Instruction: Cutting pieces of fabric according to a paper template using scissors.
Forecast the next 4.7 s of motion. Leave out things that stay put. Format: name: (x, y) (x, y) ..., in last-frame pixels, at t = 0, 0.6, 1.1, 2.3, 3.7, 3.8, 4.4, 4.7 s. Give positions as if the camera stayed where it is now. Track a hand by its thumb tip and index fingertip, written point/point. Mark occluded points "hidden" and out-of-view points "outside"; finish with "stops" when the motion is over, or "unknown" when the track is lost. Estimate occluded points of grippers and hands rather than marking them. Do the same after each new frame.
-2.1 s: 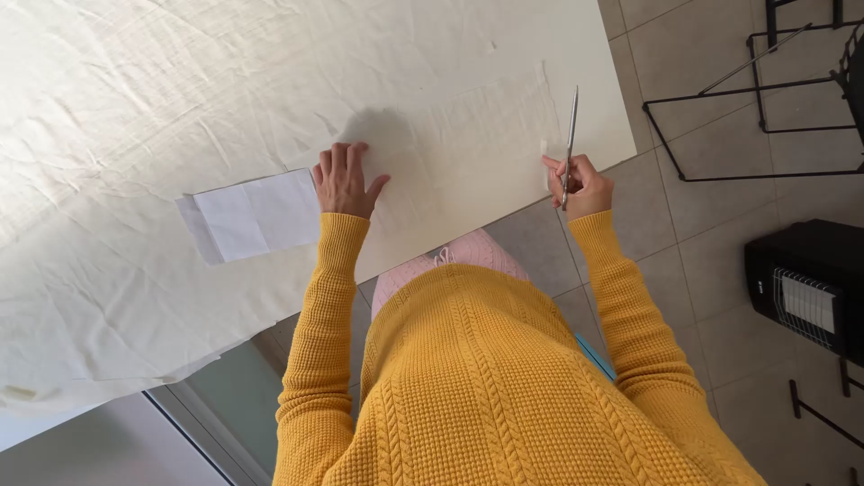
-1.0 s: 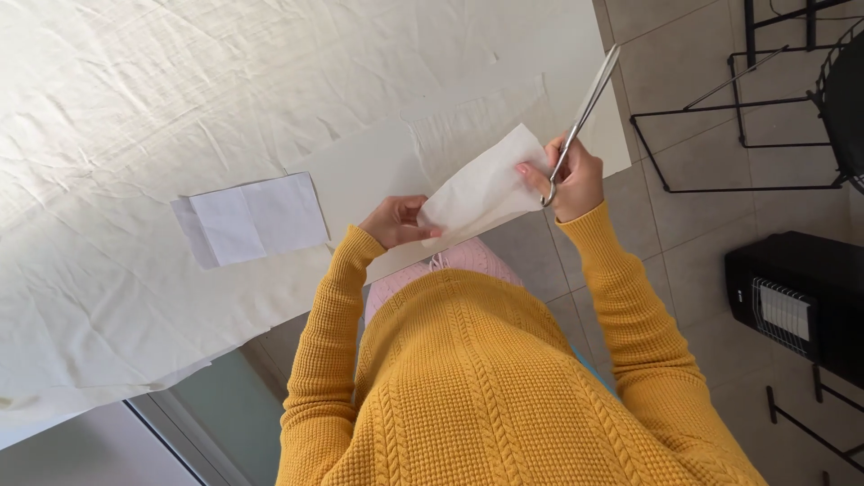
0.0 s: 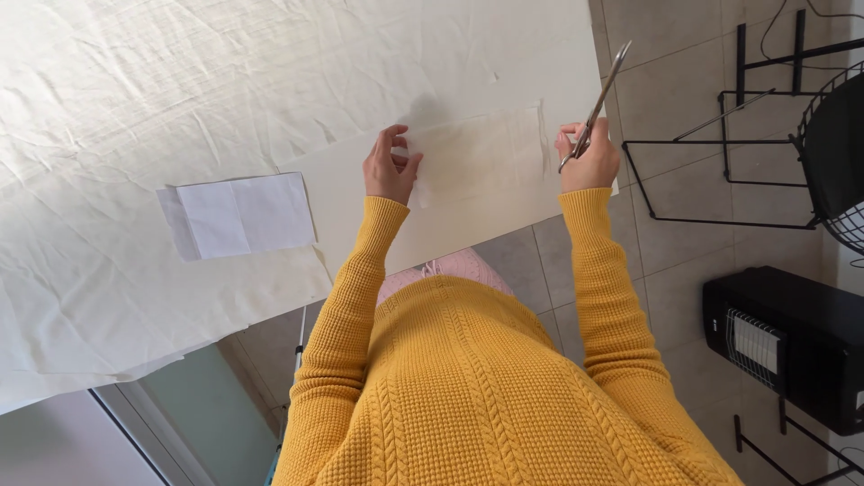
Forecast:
metal scissors: (593, 116) (485, 148) (265, 209) hidden (289, 193) (293, 193) (289, 180) (287, 181)
white paper template: (239, 216) (235, 223) (227, 238) hidden (242, 241) (246, 238) (256, 230) (258, 231)
cream fabric rectangle: (478, 159) (488, 142) (467, 151) stops
large cream fabric sheet: (175, 135) (175, 135) (175, 135) (97, 254) (92, 259) stops
left hand: (418, 156)/(404, 131) (221, 232)/(153, 229) (192, 239)/(184, 231) outside (234, 264)/(237, 269) (231, 260)/(233, 262) (248, 253)/(216, 239) (249, 254)/(215, 238)
right hand: (556, 137)/(574, 139) (477, 174)/(485, 133) (256, 242)/(260, 213) unknown

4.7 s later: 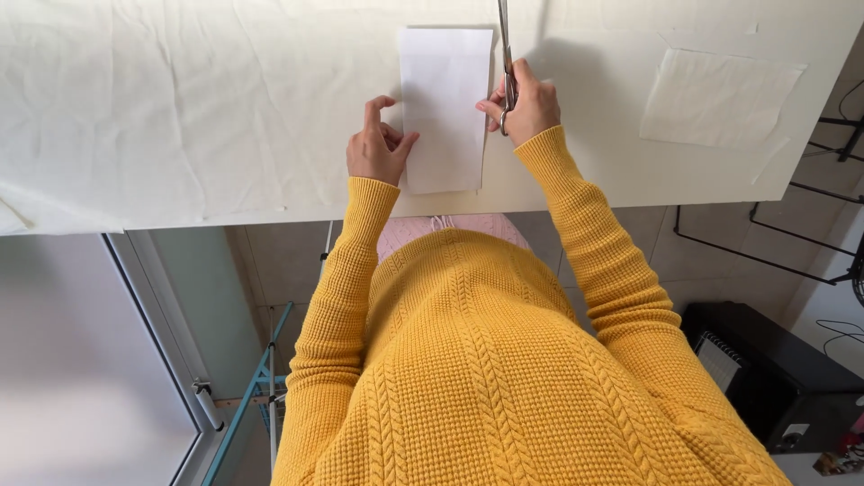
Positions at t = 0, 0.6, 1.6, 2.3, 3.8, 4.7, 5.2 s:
metal scissors: (508, 65) (504, 64) (514, 61) (457, 242) (408, 226) (409, 199) (410, 183)
left hand: (414, 134)/(389, 102) (413, 139)/(391, 107) (414, 138)/(393, 110) (347, 174)/(344, 167) (342, 172)/(341, 128) stops
right hand: (478, 103)/(505, 92) (476, 108)/(505, 93) (481, 103)/(513, 96) (444, 276)/(455, 265) (383, 251)/(394, 254) (382, 225)/(395, 232) (384, 209)/(396, 218)

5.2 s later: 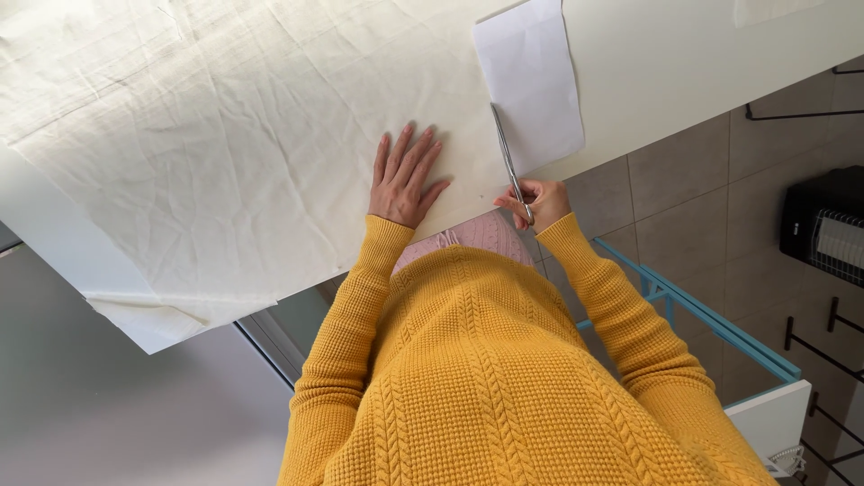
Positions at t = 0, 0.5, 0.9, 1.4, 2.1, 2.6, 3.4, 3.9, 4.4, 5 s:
metal scissors: (510, 165) (506, 146) (502, 130) (498, 113) (491, 100) (657, 128) outside outside stops
left hand: (448, 181)/(436, 141) (448, 181)/(436, 140) (447, 182)/(436, 142) (447, 181)/(435, 142) (446, 183)/(436, 143) (476, 105)/(468, 53) (595, 178)/(604, 145) (591, 189)/(587, 169) (546, 182)/(548, 161) (544, 183)/(551, 161)
right hand: (495, 199)/(506, 203) (491, 183)/(504, 188) (486, 168)/(499, 173) (480, 150)/(494, 158) (472, 133)/(489, 142) (622, 153)/(627, 161) (527, 2)/outside stops

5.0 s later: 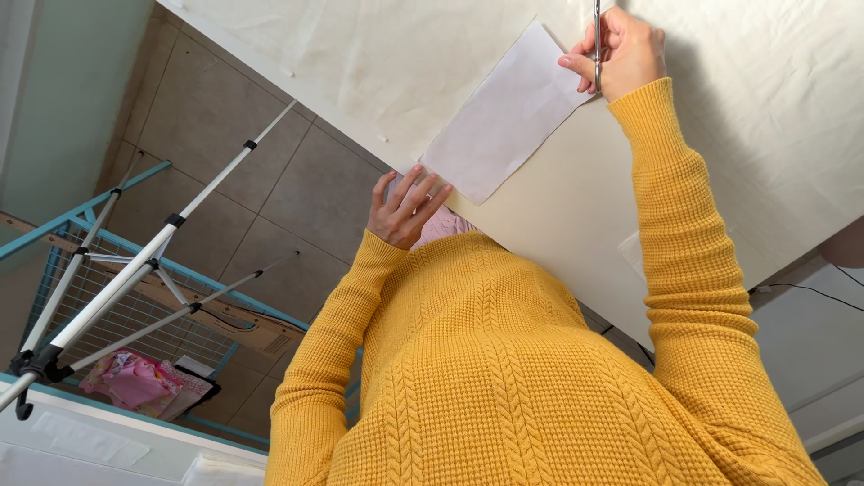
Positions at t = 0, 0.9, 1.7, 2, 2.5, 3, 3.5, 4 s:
metal scissors: (597, 32) (654, 42) (629, 124) (628, 118) (618, 105) (603, 86) (592, 74) (684, 125)
white paper template: (506, 112) (506, 112) (506, 112) (506, 112) (506, 112) (506, 112) (506, 112) (532, 165)
left hand: (424, 193)/(448, 184) (554, 133)/(557, 76) (553, 133)/(560, 78) (554, 132)/(557, 74) (555, 130)/(552, 70) (555, 129)/(552, 70) (556, 132)/(553, 72) (596, 204)/(614, 147)
right hand: (563, 56)/(590, 52) (618, 94)/(637, 88) (624, 170)/(640, 163) (622, 164)/(641, 159) (613, 152)/(635, 147) (600, 134)/(617, 127) (591, 124)/(607, 118) (635, 165)/(647, 165)

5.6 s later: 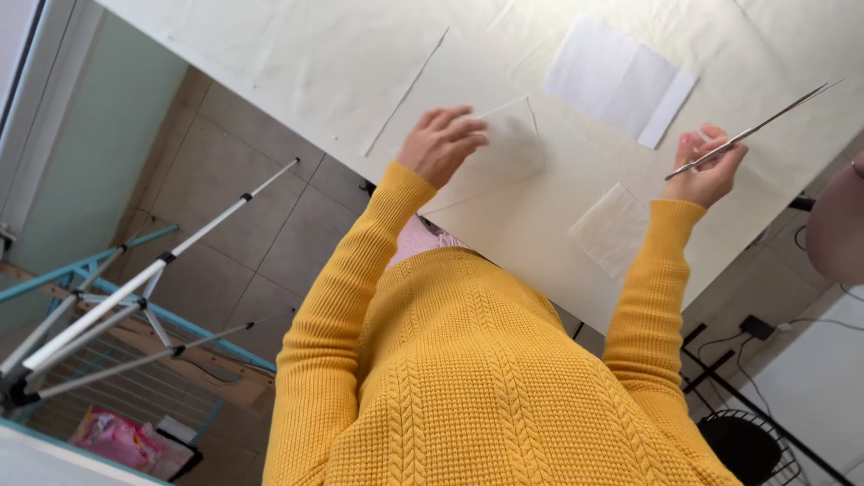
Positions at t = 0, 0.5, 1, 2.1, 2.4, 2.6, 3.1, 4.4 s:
metal scissors: (736, 139) hidden hidden (488, 275) (476, 262) (483, 259) (497, 255) (509, 246)
cream fabric rectangle: (486, 159) (471, 132) (495, 160) stops
left hand: (468, 147)/(477, 126) (481, 149)/(497, 110) (473, 6)/outside (500, 211)/(530, 184) (476, 214)/(499, 200) (472, 223)/(489, 216) (481, 229)/(502, 215) (481, 229)/(505, 217)
right hand: (680, 133)/(702, 146) outside/(714, 470) outside (463, 291)/(460, 291) (452, 275)/(450, 279) (456, 272)/(452, 274) (465, 263)/(466, 269) (476, 254)/(474, 265)

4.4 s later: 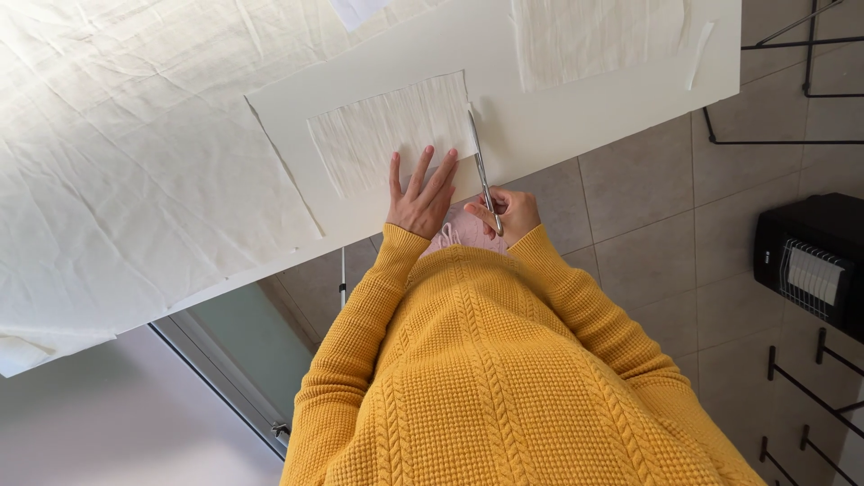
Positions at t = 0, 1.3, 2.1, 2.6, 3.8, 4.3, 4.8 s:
metal scissors: (482, 174) (478, 147) (519, 115) (513, 107) stops
cream fabric rectangle: (393, 132) (393, 132) (381, 145) (378, 189) (300, 226) (528, 184) (587, 67)
right hand: (466, 208)/(478, 213) (456, 176)/(473, 186) (504, 167)/(529, 130) (522, 154)/(527, 104) (405, 171)/(386, 150) (594, 131)/(488, 103) (655, 37)/(648, 33)

